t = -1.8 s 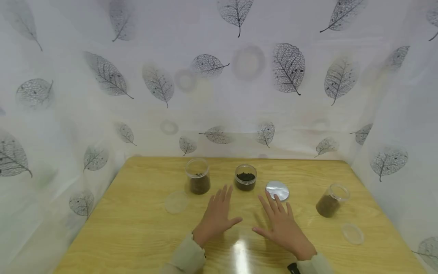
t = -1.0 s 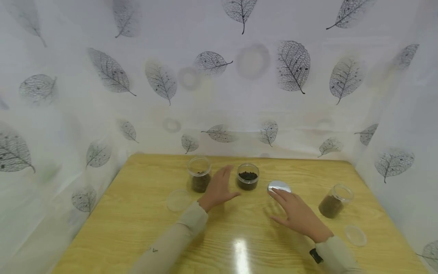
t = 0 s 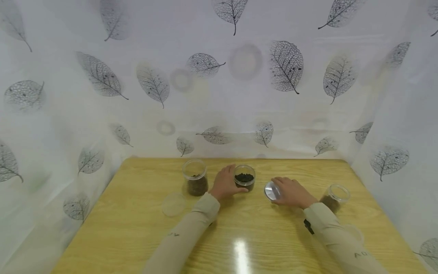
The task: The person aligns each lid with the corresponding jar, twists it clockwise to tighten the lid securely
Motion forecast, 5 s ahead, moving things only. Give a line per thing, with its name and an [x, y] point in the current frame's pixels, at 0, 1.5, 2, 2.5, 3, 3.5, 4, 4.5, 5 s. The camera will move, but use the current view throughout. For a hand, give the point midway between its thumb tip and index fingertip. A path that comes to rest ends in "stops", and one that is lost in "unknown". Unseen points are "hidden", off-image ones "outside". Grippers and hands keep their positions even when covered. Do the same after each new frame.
short clear jar of dark tea leaves: [244, 179] [245, 179] [245, 179] [245, 180] [243, 184] [243, 192] [244, 205] [244, 211] [245, 214]
round silver metal lid: [274, 191] [274, 192] [274, 193] [272, 192] [274, 193] [275, 197] [276, 199] [275, 201] [269, 204]
left hand: [241, 178] [243, 179] [244, 180] [244, 180] [243, 184] [243, 193] [243, 206] [243, 213] [245, 216]
right hand: [272, 191] [272, 193] [272, 194] [271, 193] [274, 194] [274, 197] [274, 199] [273, 201] [267, 204]

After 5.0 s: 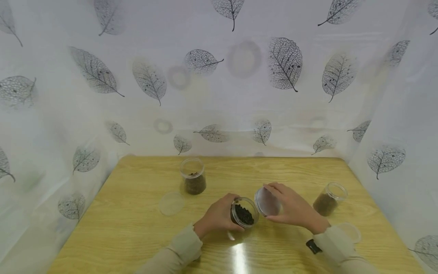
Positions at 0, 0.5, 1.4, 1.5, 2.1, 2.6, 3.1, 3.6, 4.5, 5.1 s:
round silver metal lid: [268, 202] [257, 209] [250, 212] [250, 212] [249, 213] [250, 213] [252, 214] stops
right hand: [266, 203] [256, 209] [247, 213] [247, 214] [246, 215] [248, 215] [249, 213] [249, 212] [253, 216] [253, 216]

